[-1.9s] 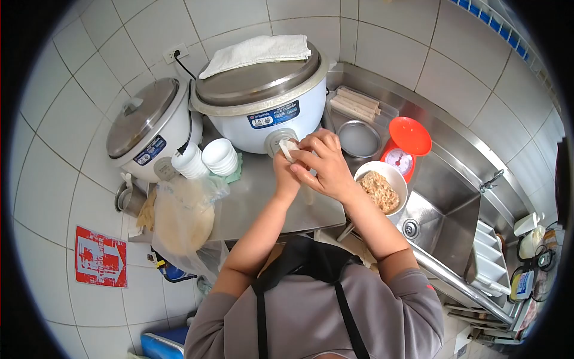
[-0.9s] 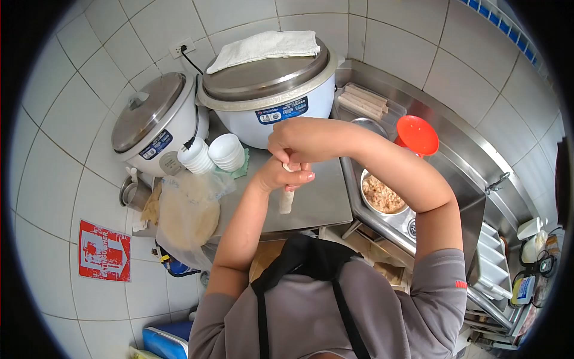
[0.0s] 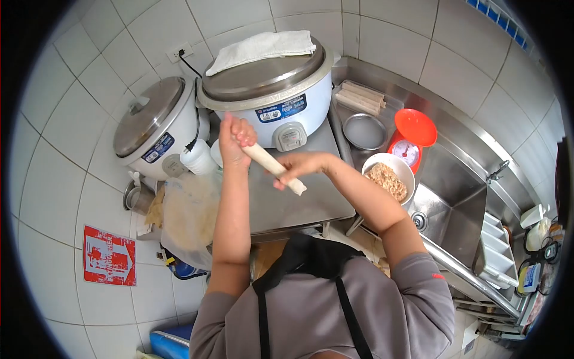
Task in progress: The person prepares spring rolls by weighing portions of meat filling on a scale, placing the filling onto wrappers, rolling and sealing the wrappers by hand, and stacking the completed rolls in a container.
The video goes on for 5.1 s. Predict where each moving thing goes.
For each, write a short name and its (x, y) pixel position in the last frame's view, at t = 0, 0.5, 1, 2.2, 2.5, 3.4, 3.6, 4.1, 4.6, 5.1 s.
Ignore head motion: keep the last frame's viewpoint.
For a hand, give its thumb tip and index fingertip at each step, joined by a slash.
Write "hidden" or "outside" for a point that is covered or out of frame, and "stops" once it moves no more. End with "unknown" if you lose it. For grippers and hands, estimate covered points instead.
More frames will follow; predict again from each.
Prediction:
spring roll: (272, 165) (283, 174) (287, 155) (294, 181) (288, 181) (276, 169) (279, 165) (288, 185) (292, 180) (297, 177)
left hand: (223, 113)/(232, 134) (278, 153)/(301, 167) (296, 127)/(297, 130) (317, 165)/(305, 165) (313, 160)/(306, 158) (279, 126)/(264, 116) (268, 117)/(255, 105) (267, 170)/(280, 166) (288, 163)/(302, 156) (292, 154)/(310, 150)
right hand: (278, 183)/(270, 180) (309, 142)/(293, 139) (311, 134)/(299, 121) (310, 156)/(295, 157) (297, 152)/(295, 149) (267, 155)/(272, 138) (280, 155)/(278, 142) (304, 158)/(312, 165) (353, 133)/(358, 137) (310, 171)/(304, 151)

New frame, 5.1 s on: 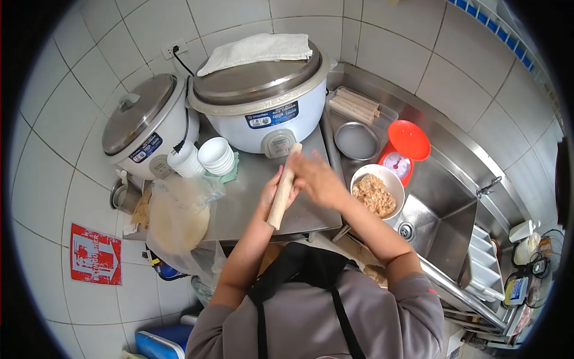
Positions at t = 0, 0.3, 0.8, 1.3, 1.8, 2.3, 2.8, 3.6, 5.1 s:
spring roll: (284, 187) (282, 183) (292, 179) (329, 165) (359, 97) (355, 94) (360, 96) stops
left hand: (280, 164)/(299, 160) (279, 160)/(299, 154) (290, 155)/(304, 150) (311, 139)/(321, 137) (291, 179)/(293, 172) (228, 260)/(232, 254) (204, 237)/(203, 231) (189, 228)/(185, 225) (222, 183)/(220, 168)
right hand: (298, 183)/(293, 162) (290, 212)/(278, 191) (305, 176)/(299, 151) (329, 165)/(324, 158) (360, 103)/(360, 96) (358, 95)/(356, 89) (366, 83)/(363, 79) (325, 81)/(319, 75) (272, 183)/(265, 172)

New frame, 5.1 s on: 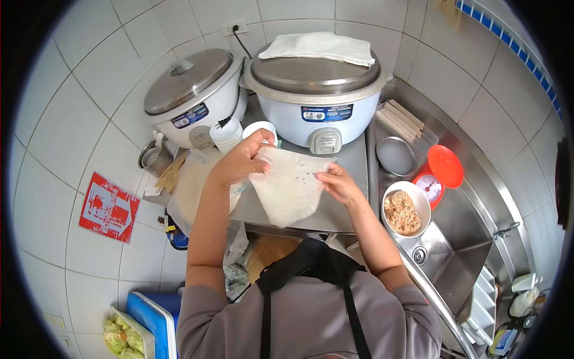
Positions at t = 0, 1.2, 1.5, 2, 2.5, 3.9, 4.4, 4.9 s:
round spring roll wrapper: (289, 184) (324, 188) stops
portion of meat filling: hidden hidden hidden hidden (399, 214) (447, 163) stops
left hand: (275, 163)/(274, 149) (301, 199)/(300, 182) (297, 203)/(296, 188) (297, 198)/(297, 188) (298, 204)/(296, 194) (298, 203)/(295, 193) (294, 199)/(290, 191) (292, 200)/(288, 190)
right hand: (317, 176)/(311, 164) (351, 192)/(352, 184) (382, 193)/(386, 183) (386, 228)/(389, 212) (396, 222)/(394, 209) (399, 204)/(397, 197) (418, 181)/(417, 182) (404, 193)/(401, 188)

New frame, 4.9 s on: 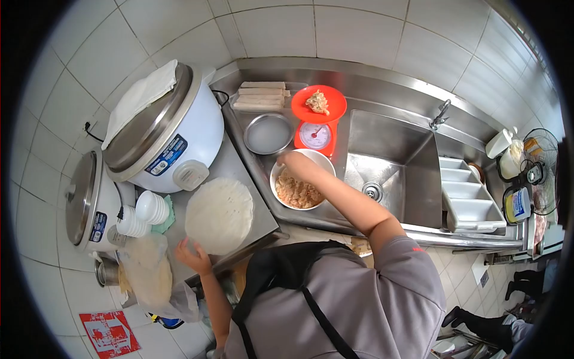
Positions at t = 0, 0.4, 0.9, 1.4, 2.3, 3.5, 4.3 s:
portion of meat filling: (317, 102) (317, 102) (317, 102) (317, 102) (317, 102) (318, 107) (208, 196)
left hand: (195, 244)/(186, 239) (195, 244)/(187, 239) (198, 245)/(189, 238) (198, 244)/(190, 239) (199, 245)/(191, 238) (198, 245)/(190, 239) (188, 228)/(182, 223)
right hand: (287, 167)/(282, 163) (295, 180)/(294, 179) (300, 186)/(299, 183) (318, 93)/(318, 92) (280, 182)/(278, 178) (305, 107)/(314, 104) (217, 206)/(202, 200)

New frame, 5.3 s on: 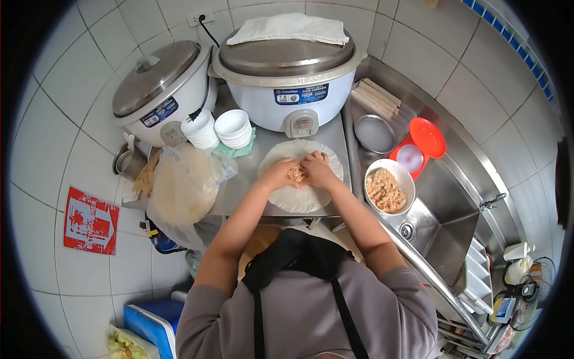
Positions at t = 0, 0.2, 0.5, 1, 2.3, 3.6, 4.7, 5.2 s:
portion of meat filling: (297, 174) (295, 173) (287, 173) (279, 175) (308, 174) (302, 175) (305, 175) (299, 174)
left hand: (296, 183)/(299, 164) (292, 183)/(293, 168) (285, 181)/(286, 169) (275, 181)/(278, 170) (308, 180)/(308, 170) (324, 183)/(325, 172) (280, 184)/(280, 171) (275, 180)/(278, 167)
right hand: (302, 180)/(303, 167) (301, 181)/(301, 170) (290, 181)/(294, 171) (281, 178)/(283, 171) (311, 184)/(312, 169) (327, 182)/(326, 171) (285, 180)/(286, 172) (290, 181)/(299, 157)

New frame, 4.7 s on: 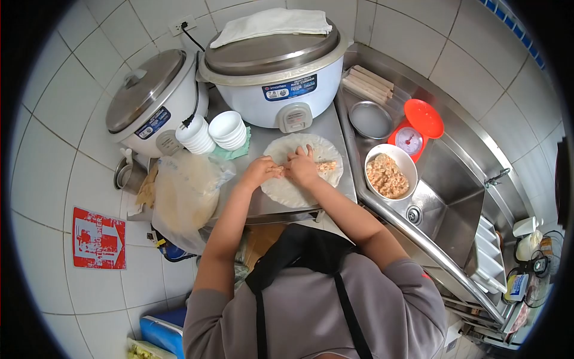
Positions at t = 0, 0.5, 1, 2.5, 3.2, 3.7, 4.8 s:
round spring roll wrapper: (301, 171) (301, 171) (301, 171) (298, 169) (301, 161) (296, 153) (298, 155)
left hand: (280, 180)/(278, 167) (274, 177)/(276, 163) (277, 179)/(277, 160) (307, 201)/(304, 196) (291, 172)/(288, 168) (280, 146)/(274, 146) (277, 143)/(284, 145)
right hand: (285, 176)/(285, 167) (289, 177)/(296, 152) (313, 177)/(313, 162) (333, 177)/(331, 167) (322, 169)/(325, 164) (326, 143)/(327, 137) (279, 175)/(281, 166)

